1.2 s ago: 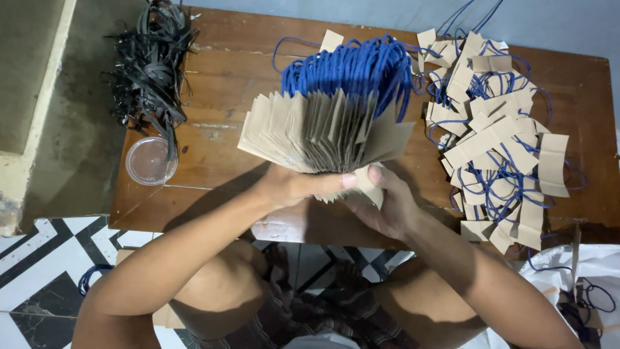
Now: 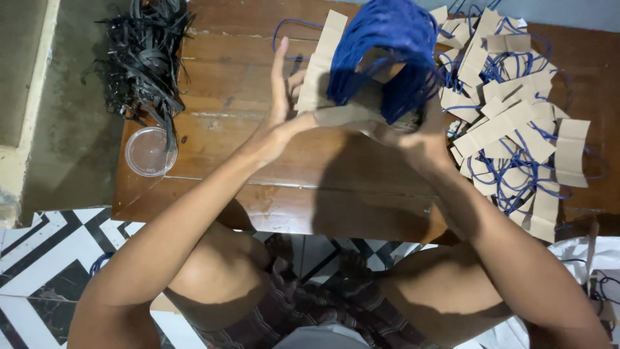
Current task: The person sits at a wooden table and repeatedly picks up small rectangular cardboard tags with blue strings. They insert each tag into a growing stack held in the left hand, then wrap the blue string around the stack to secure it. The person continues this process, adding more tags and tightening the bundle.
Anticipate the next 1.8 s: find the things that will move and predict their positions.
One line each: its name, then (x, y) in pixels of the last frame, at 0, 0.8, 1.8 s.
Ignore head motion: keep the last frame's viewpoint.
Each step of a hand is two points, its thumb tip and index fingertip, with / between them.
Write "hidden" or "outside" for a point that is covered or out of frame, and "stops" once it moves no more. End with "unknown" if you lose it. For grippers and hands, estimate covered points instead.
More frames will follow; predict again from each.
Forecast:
stack of cardboard tags with blue strings: (378, 78) (343, 148) (339, 133)
left hand: (320, 125)/(282, 44) (312, 174)/(314, 124) (316, 142)/(307, 123)
right hand: (371, 122)/(400, 73) (345, 178)/(358, 129) (355, 157)/(364, 142)

